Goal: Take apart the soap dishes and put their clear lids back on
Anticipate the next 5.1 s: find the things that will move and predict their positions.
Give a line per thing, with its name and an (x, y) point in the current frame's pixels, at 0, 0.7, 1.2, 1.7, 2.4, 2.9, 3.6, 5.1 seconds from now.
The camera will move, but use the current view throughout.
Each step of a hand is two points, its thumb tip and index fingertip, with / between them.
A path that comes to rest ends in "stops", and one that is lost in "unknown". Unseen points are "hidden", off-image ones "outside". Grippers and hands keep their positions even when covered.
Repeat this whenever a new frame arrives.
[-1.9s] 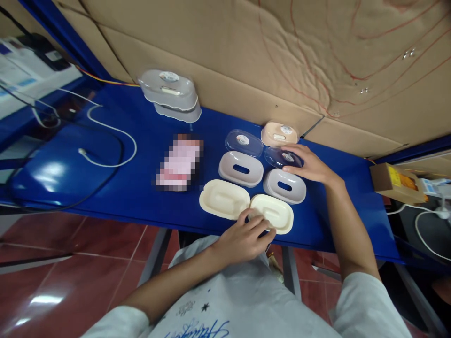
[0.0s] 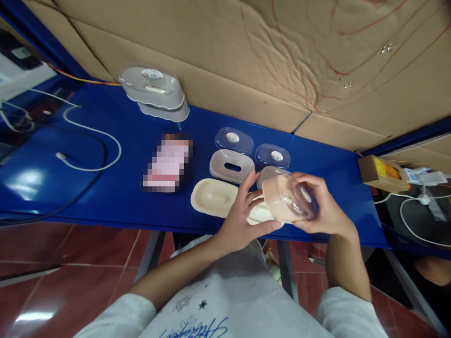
clear soap dish lid with sticker: (234, 140) (234, 140) (234, 140) (234, 140) (234, 140) (234, 140) (234, 140) (212, 193)
clear soap dish lid with sticker: (295, 196) (321, 218) (332, 189) (309, 154) (305, 155) stops
grey slotted soap dish insert: (232, 166) (232, 166) (232, 166) (232, 166) (232, 166) (232, 166) (205, 202) (212, 198)
peach slotted soap dish insert: (284, 196) (314, 217) (326, 189) (314, 184) stops
cream soap dish base: (214, 197) (214, 197) (214, 197) (214, 197) (214, 197) (202, 201) (207, 204) hidden
cream soap dish base: hidden (297, 212) (306, 219) (306, 219) (303, 216) (312, 215) stops
left hand: (279, 224)/(257, 175) (294, 244)/(300, 239) (288, 241)/(294, 236) (280, 241)/(286, 236) (193, 230)/(199, 229) (164, 225)/(174, 207) (184, 203)/(198, 193) (188, 190)/(207, 182)
right hand: (291, 221)/(298, 179) (313, 234)/(323, 207) (322, 205)/(335, 177) (306, 167)/(308, 143) (285, 209)/(287, 192) (214, 229)/(210, 220) (209, 231)/(200, 223) (219, 218)/(211, 183)

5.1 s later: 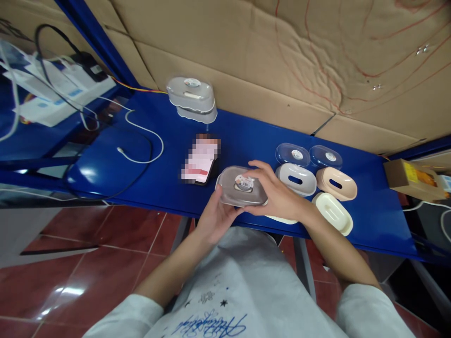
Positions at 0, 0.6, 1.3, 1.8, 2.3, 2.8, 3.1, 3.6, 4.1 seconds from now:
clear soap dish lid with sticker: (242, 185) (241, 128) stops
clear soap dish lid with sticker: (292, 155) (292, 155) (292, 155) (292, 155) (277, 166) (252, 197) (259, 198) stops
grey slotted soap dish insert: (240, 191) (239, 134) stops
grey slotted soap dish insert: (296, 179) (296, 179) (296, 179) (254, 204) (243, 195) (248, 200) (254, 200) stops
cream soap dish base: (283, 217) (283, 217) (247, 215) (253, 205) (243, 196) hidden hidden hidden hidden
left hand: (222, 181)/(235, 177) (239, 193)/(239, 180) (238, 208)/(248, 204) (240, 200)/(246, 194) (225, 192)/(230, 184) (228, 188)/(242, 187) (230, 186)/(253, 187) (234, 188)/(255, 188) (235, 187)/(255, 188)
right hand: (246, 209)/(242, 176) (239, 148)/(241, 118) (252, 235)/(244, 217) (250, 231)/(240, 219) (273, 177)/(276, 158) (255, 221)/(251, 195) (261, 224)/(258, 193) (263, 222)/(261, 193) (260, 225)/(260, 190)

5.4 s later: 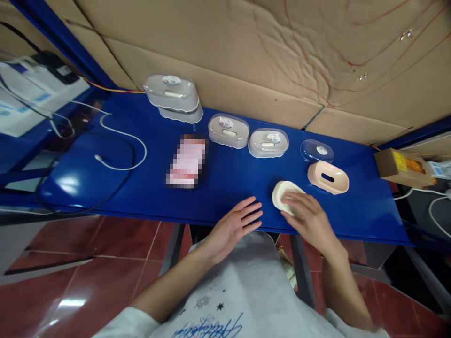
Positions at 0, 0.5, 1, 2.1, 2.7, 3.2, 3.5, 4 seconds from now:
clear soap dish lid with sticker: (317, 150) (317, 150) (317, 150) (249, 211) (248, 215) (249, 209) (246, 204) (301, 172)
peach slotted soap dish insert: (328, 177) (326, 177) (243, 206) (243, 210) (242, 210) (243, 207) (244, 205) (298, 174)
cream soap dish base: (288, 197) (244, 208) (243, 207) hidden hidden hidden hidden hidden
left hand: (245, 205)/(256, 197) (225, 191)/(244, 190) (227, 193)/(242, 194) (229, 200)/(245, 189) (226, 206)/(247, 189) (243, 215)/(243, 188) (232, 192)/(242, 191) (226, 200)/(227, 189)
right hand: (284, 215)/(280, 204) (315, 184)/(315, 172) (252, 229)/(239, 210) (251, 234)/(250, 204) (257, 229)/(252, 221) (252, 228)/(252, 206) (251, 228)/(247, 208) (302, 189)/(304, 175)

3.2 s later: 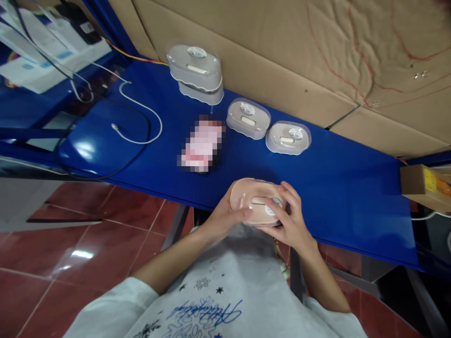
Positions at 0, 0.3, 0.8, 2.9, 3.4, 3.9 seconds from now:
clear soap dish lid with sticker: (261, 204) (258, 198) (319, 174) (324, 159) (319, 157) (324, 157)
peach slotted soap dish insert: (256, 201) (255, 199) (314, 176) (317, 160) stops
left hand: (256, 209)/(256, 181) (245, 184)/(254, 184) (238, 191)/(240, 179) unknown
right hand: (258, 222)/(265, 202) (257, 222)/(259, 203) (316, 192)/(321, 178) (335, 165)/(324, 160) (333, 162)/(322, 157) (297, 178)/(289, 171)

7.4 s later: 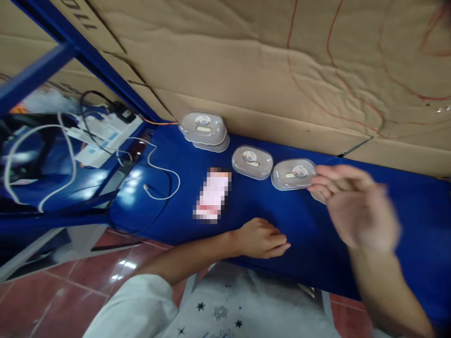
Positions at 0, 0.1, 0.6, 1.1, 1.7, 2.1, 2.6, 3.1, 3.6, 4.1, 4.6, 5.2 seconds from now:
clear soap dish lid with sticker: (252, 160) (252, 160) (249, 156) (270, 220) (275, 189) (279, 178) stops
grey slotted soap dish insert: (252, 163) (252, 163) (247, 160) (262, 223) (256, 236) (257, 232) (268, 214) (269, 206) (269, 206) (260, 238) (266, 246) (262, 230)
cream soap dish base: hidden hidden hidden hidden (255, 237) (258, 234) (247, 253) (246, 236) (249, 237) (259, 240) (265, 246) (263, 231)
left hand: (291, 247)/(275, 246) (292, 250)/(276, 247) (288, 236)/(271, 241) (260, 252)/(259, 202) (246, 258)/(256, 227) (250, 252)/(256, 221) (244, 265)/(244, 228) (249, 253)/(229, 219) (224, 255)/(230, 249) (238, 260)/(227, 229) (248, 260)/(248, 226) (246, 241)/(242, 209)

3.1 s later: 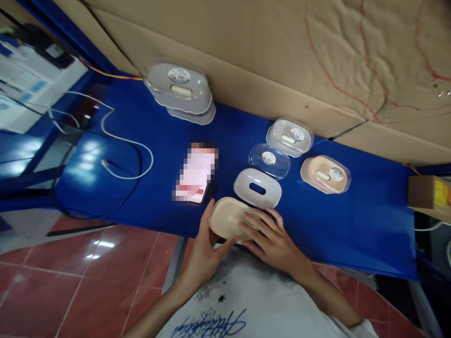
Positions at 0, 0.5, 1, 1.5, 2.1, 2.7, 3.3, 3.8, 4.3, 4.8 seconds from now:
clear soap dish lid with sticker: (269, 160) (269, 160) (269, 160) (269, 160) (269, 160) (258, 177) (251, 199) (253, 203) (260, 201) (262, 194)
grey slotted soap dish insert: (257, 189) (257, 189) (247, 220) (253, 226) (250, 212) (248, 205) (248, 204) (249, 204) (254, 201) (258, 196)
cream soap dish base: (233, 219) (236, 220) (246, 222) (252, 227) (252, 214) (249, 207) hidden hidden hidden hidden
left hand: (235, 234)/(214, 201) (209, 238)/(216, 232) (223, 241)/(212, 212) (233, 240)/(235, 208) (233, 224)/(229, 191) (225, 197)/(242, 194) (234, 201)/(251, 190) (243, 210)/(247, 189) (242, 198)/(255, 189) (240, 185)/(256, 185)
right hand: (246, 243)/(238, 226) (251, 229)/(245, 213) (258, 242)/(246, 236) (263, 249)/(249, 246) (257, 236)/(252, 232) (270, 198)/(265, 174) (267, 221)/(261, 200) (265, 220)/(261, 211) (269, 215)/(262, 214) (269, 213)/(266, 204)

